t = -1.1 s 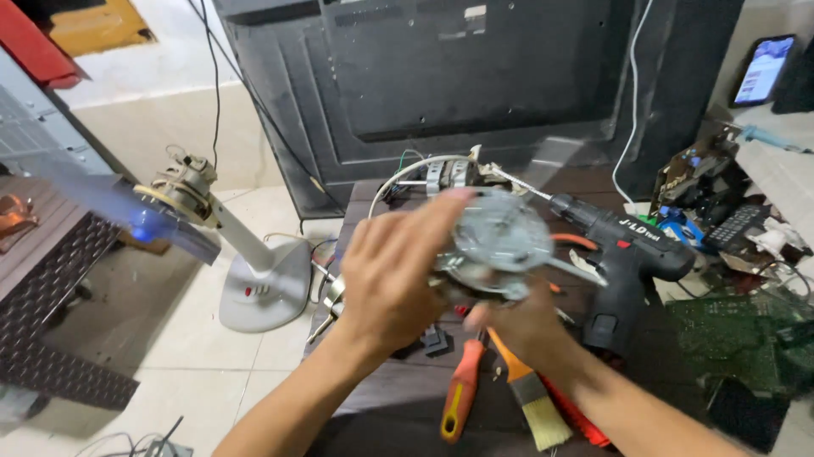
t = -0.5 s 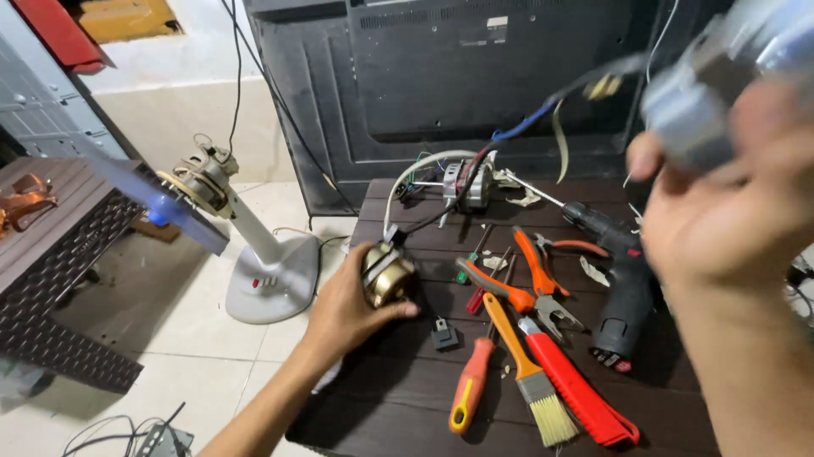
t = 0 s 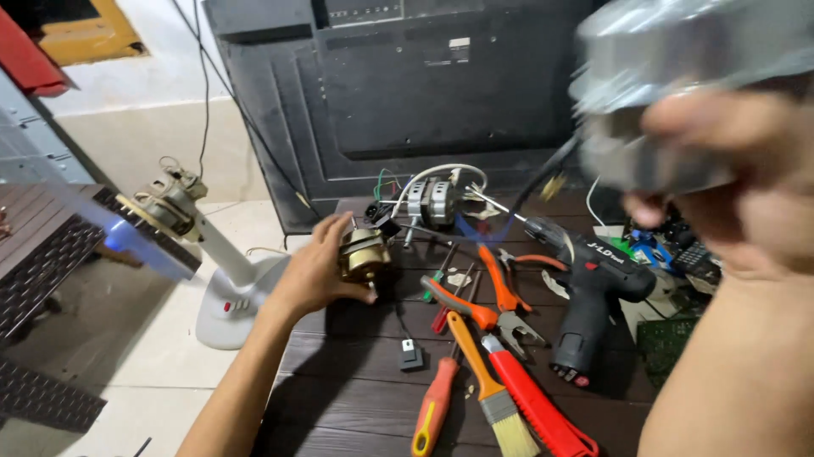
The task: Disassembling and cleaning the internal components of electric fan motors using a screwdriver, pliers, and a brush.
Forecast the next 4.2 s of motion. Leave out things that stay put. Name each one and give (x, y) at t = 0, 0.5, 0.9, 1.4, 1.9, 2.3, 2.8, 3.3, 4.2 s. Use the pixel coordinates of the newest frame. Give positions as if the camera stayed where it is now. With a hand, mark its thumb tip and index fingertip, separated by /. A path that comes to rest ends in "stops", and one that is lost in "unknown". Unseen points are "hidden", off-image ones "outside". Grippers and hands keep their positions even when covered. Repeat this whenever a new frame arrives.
silver fan motor: (687, 95) (423, 241) (422, 268) (438, 281) (424, 281) (414, 281) (418, 286) (404, 279) (401, 280)
orange-handled paintbrush: (491, 391) (491, 391) (491, 391) (497, 393) (610, 352) (520, 281) (518, 337) (547, 314) (449, 368)
left hand: (367, 307)/(352, 212) (427, 282)/(420, 193) (406, 265)/(424, 231) (431, 290)/(423, 242) (408, 277)/(424, 238) (374, 268)/(418, 238) (376, 261)/(424, 239) (357, 254)/(416, 233) (351, 255)/(409, 234)
right hand: (679, 112)/(649, 46) (433, 288)/(430, 199) (515, 312)/(510, 275) (501, 426)/(525, 396) (579, 370)/(595, 341) (498, 286)/(484, 267) (493, 323)/(478, 311) (502, 313)/(501, 299) (459, 378)/(437, 361)

